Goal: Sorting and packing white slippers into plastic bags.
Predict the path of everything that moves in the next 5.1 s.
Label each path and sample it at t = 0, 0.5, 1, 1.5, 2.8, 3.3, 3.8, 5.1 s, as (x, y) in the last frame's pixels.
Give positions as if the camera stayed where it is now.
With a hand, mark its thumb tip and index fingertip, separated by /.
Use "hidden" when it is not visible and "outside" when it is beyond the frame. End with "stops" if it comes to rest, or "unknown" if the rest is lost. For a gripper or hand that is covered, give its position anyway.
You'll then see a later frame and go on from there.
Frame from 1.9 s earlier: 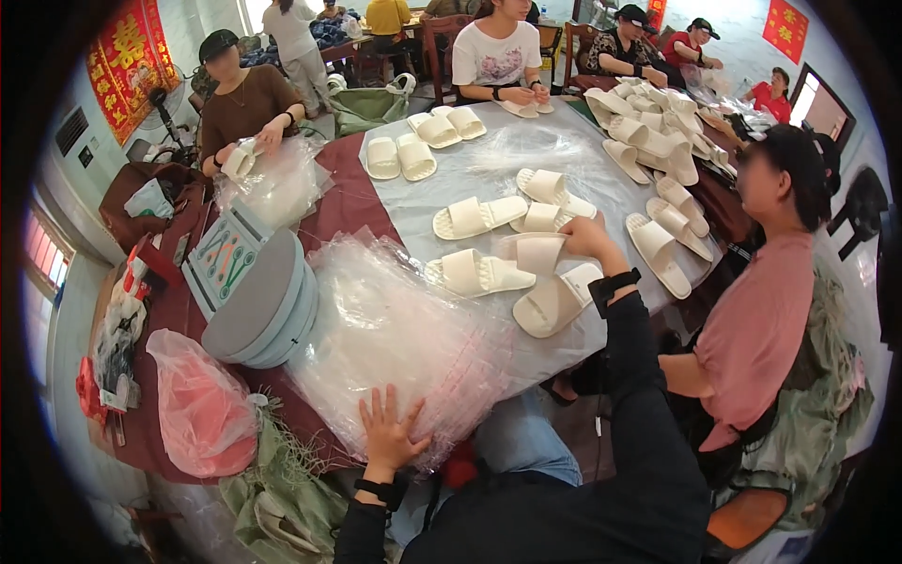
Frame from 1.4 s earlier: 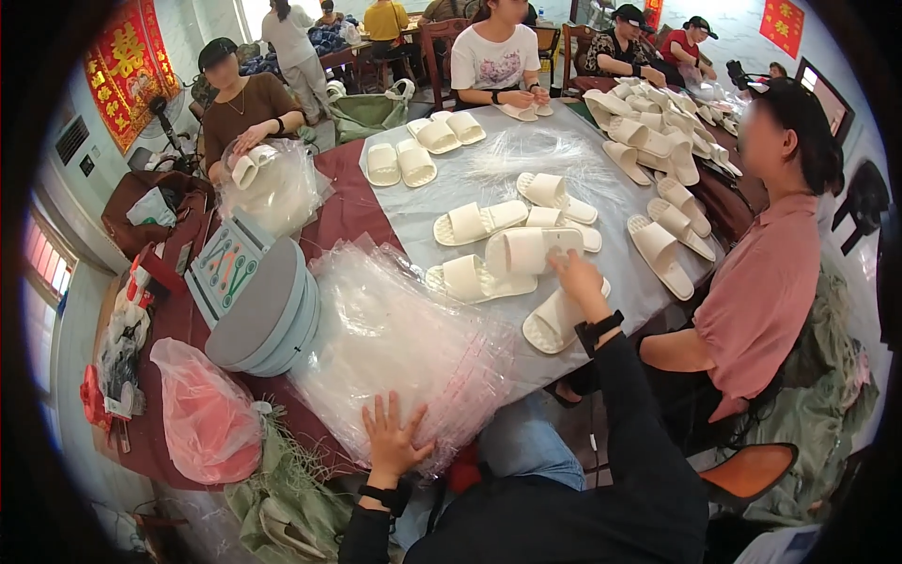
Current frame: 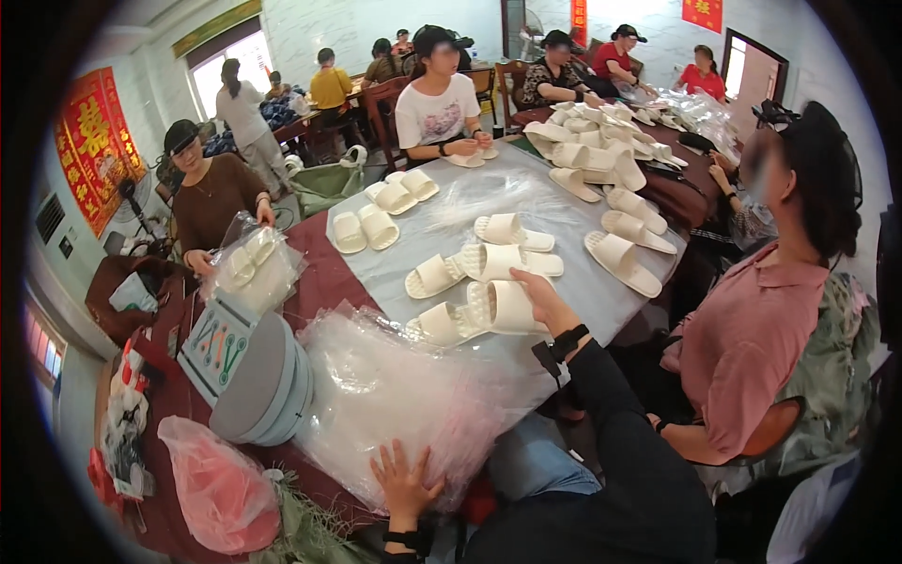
white slipper: (507, 262) (405, 333) (397, 331) (445, 255) (474, 423) (467, 428) (449, 404) (419, 370)
white slipper: (507, 307) (453, 353) (441, 357) (456, 298) (513, 468) (505, 473) (454, 462) (399, 422)
left hand: (442, 481)/(427, 452) (440, 478)/(425, 448) (441, 479)/(425, 449) (442, 476)/(426, 449) (405, 454)/(392, 435) (403, 469)/(399, 445) (383, 438)/(382, 420) (419, 451)/(362, 453)
right hand: (509, 273)/(496, 280) (423, 317)/(416, 332) (418, 319)/(414, 330) (452, 265)/(441, 278) (501, 417)/(488, 421) (493, 424)/(481, 427) (470, 411)/(450, 417) (403, 399)/(402, 383)

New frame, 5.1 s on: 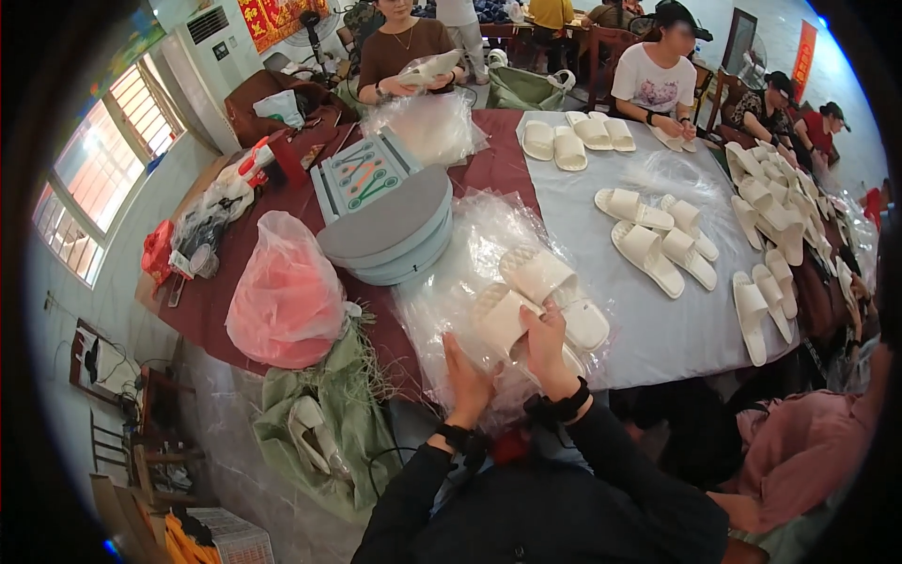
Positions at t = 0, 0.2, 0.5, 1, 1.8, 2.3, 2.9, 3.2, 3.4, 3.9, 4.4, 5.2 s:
white slipper: (552, 290) (559, 299) (598, 312) (586, 328) (504, 322) (486, 322) (316, 423) (326, 440) (331, 439) hidden hidden (319, 436)
white slipper: (513, 324) (516, 330) (560, 344) (533, 339) (498, 345) (479, 350) (314, 455) (343, 480) (350, 471) hidden hidden (353, 446)
clear plastic bag: (500, 310) (504, 314) (528, 319) (539, 330) (518, 329) (504, 321) (320, 433) (334, 446) (336, 438) stops
green woven sack: (324, 423) (324, 423) (324, 423) (324, 423) (324, 423) (324, 423) (343, 441) (337, 447) (340, 427) (348, 378) (325, 392) (334, 436)
left hand: (499, 363)/(449, 335) (506, 366)/(451, 337) (518, 386)/(487, 331) (523, 363)/(534, 347) (512, 355)/(512, 331) (354, 394)/(352, 402) (294, 495)/(295, 495) (295, 518)/(299, 511) (297, 515)/(297, 509) (321, 463)/(315, 454) (339, 467)/(333, 467) (298, 514)/(294, 513)
right hand: (523, 308)/(529, 294) (532, 314)/(538, 299) (579, 328)/(584, 310) (555, 331)/(546, 316) (546, 390)/(588, 371) (549, 331)/(550, 316) (342, 445)/(337, 421) (342, 454)/(341, 439) (334, 463)/(333, 418) outside (374, 476)/(356, 438) (401, 466)/(402, 465)

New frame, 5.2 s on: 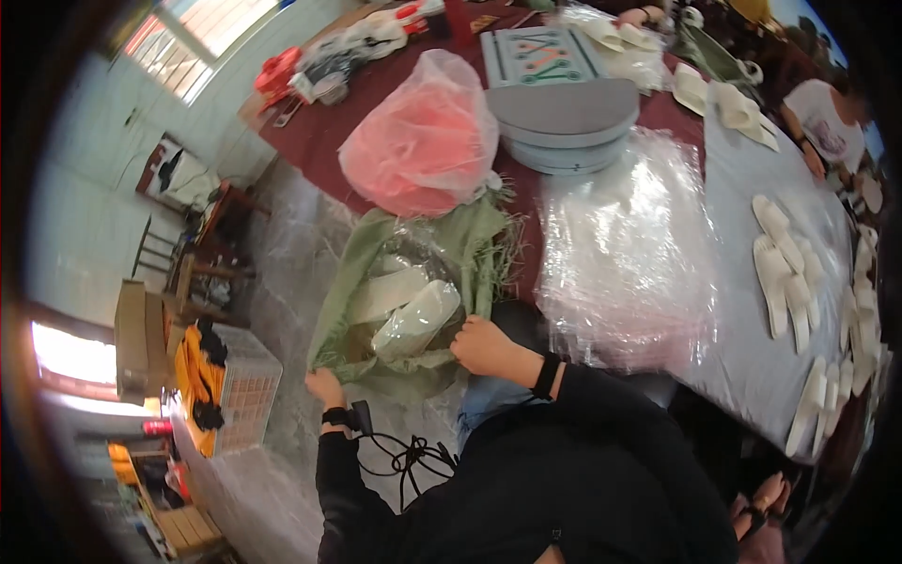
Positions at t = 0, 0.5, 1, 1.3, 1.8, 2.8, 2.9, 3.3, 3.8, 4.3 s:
white slipper: (772, 283) (772, 283) (772, 283) (772, 283) (772, 284) (738, 286) (737, 285) (736, 290) (764, 292) (679, 365)
white slipper: (778, 231) (778, 231) (778, 231) (778, 231) (778, 231) (751, 247) (749, 247) (741, 250) (803, 299) (706, 306)
green woven sack: (409, 299) (425, 295) (445, 264) stops
left hand: (331, 363)/(327, 361) (339, 332)/(331, 338) (536, 273)/(539, 255) (600, 288)/(607, 259) unknown
right hand: (467, 357)/(468, 357) (476, 365)/(475, 355) (609, 305)/(621, 283) (713, 292)/(722, 278) (759, 259)/(757, 257) (736, 277)/(764, 269) (737, 269)/(765, 262) (734, 259)/(737, 255) (779, 300)/(783, 289) (712, 339)/(700, 323)

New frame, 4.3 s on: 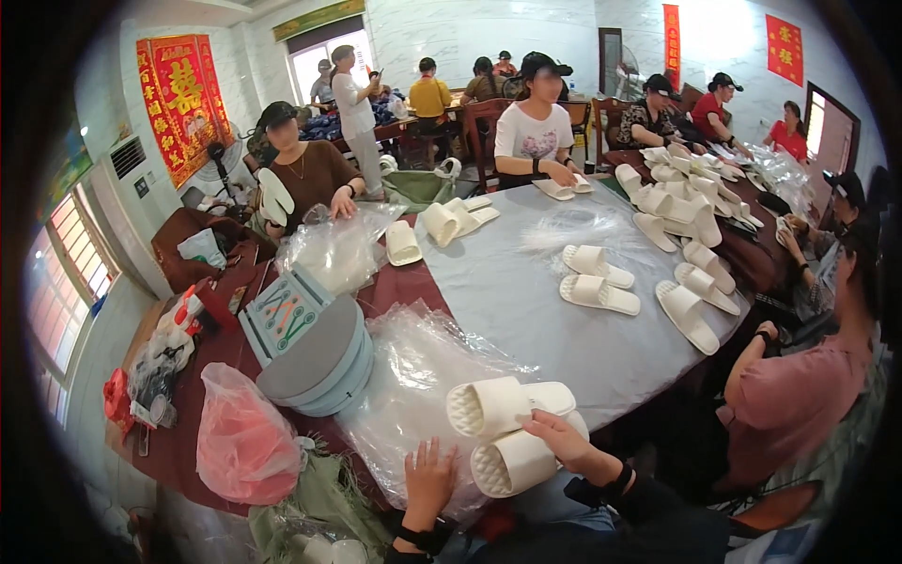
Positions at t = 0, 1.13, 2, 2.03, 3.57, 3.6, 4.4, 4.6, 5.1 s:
white slipper: (524, 457) (508, 498) (456, 445) (457, 446) (475, 438) (474, 439) (450, 415) stops
white slipper: (507, 403) (500, 451) (476, 404) (474, 403) (515, 408) (514, 409) (471, 387) (467, 384) (489, 395)
clear plastic bag: (430, 395) (438, 395) (452, 407) (452, 408) (473, 413) (473, 413) (459, 411) (457, 409) (463, 415)
left hand: (457, 466)/(454, 446) (434, 452)/(434, 431) (451, 462)/(451, 439) (452, 462)/(452, 439) (458, 446)/(471, 433) (460, 447)/(473, 434) (426, 447)/(422, 424) (416, 447)/(410, 420) (474, 468)/(462, 440)
right hand: (527, 421)/(512, 419) (503, 462)/(495, 466) (449, 448)/(442, 426) (450, 446)/(444, 424) (487, 422)/(490, 408) (484, 422)/(487, 408) (489, 446)/(495, 401) (492, 471)/(497, 428) (507, 444)/(474, 415)

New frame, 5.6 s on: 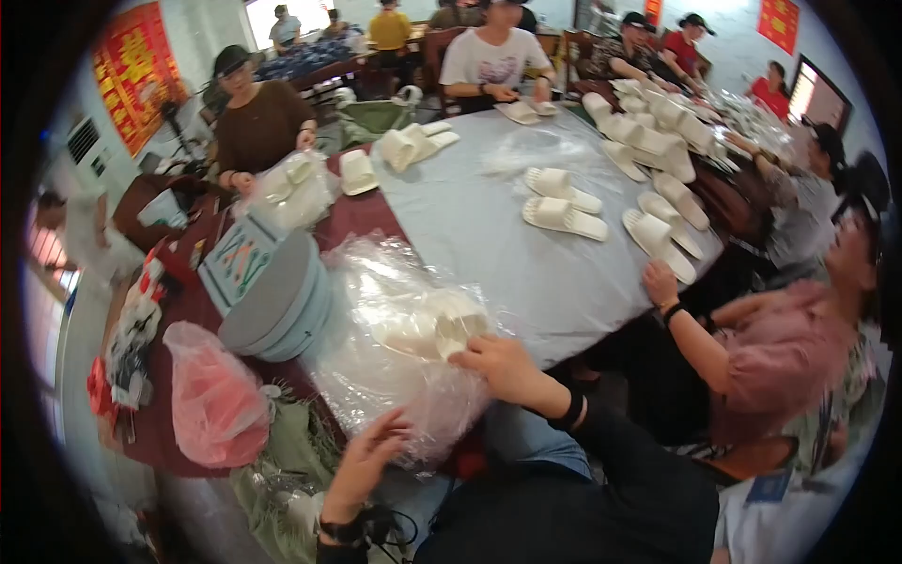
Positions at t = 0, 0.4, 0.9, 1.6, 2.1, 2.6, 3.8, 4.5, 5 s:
white slipper: (423, 337) (423, 325) (348, 447) (282, 473) outside (311, 530) stops
white slipper: (440, 313) (440, 312) (368, 433) (255, 451) (246, 563) (300, 516) (289, 522) stops
clear plastic bag: (426, 350) (451, 357) (424, 450) (289, 455) outside (321, 537) (309, 529) stops
green woven sack: (289, 479) (289, 479) (314, 489) (306, 515) (302, 516) (304, 508) (292, 486) (296, 476) (284, 511)
left hand: (392, 437)/(398, 417) (306, 468)/(302, 457) (318, 516)/(316, 515) (327, 561)/outside outside (295, 549)/(289, 551) (316, 542)/(310, 547) (282, 549)/(276, 551) (289, 448)/(289, 437)
right hand: (476, 374)/(453, 361) (472, 380)/(451, 348) (393, 434)/(371, 420) (355, 450)/(334, 448) (334, 535)/(310, 538) (336, 553)/(330, 552) (383, 530)/(374, 518) (376, 533)/(373, 526) (351, 539)/(349, 538)

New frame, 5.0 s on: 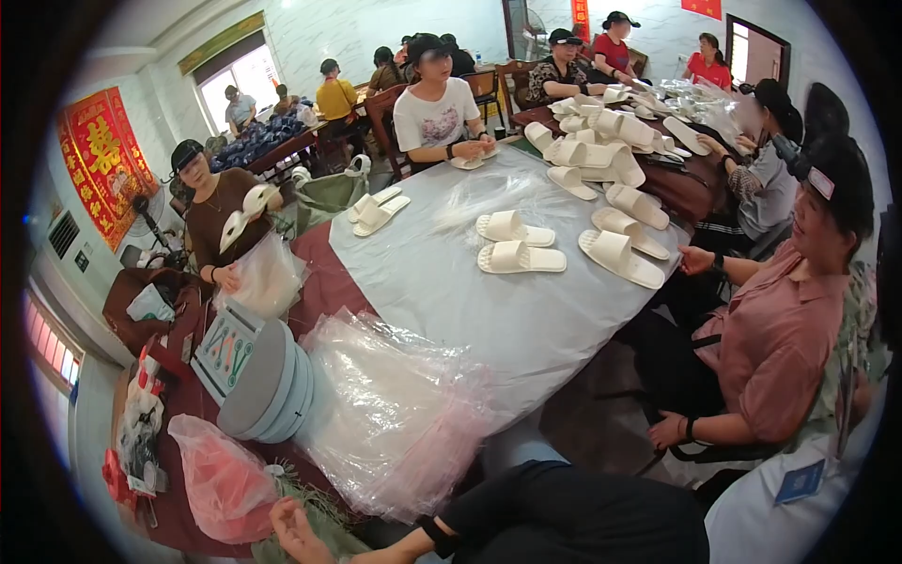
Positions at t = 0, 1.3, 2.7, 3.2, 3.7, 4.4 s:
left hand: (292, 513)/(292, 504) (305, 421)/(319, 431) (181, 463)/(192, 476) (188, 469)/(192, 483) (196, 455)/(215, 472) (488, 461)/(501, 455)
right hand: outside (375, 509)/(363, 512) (387, 531)/(378, 527) (360, 519)/(353, 517) (353, 465)/(343, 452) (370, 524)/(360, 532)

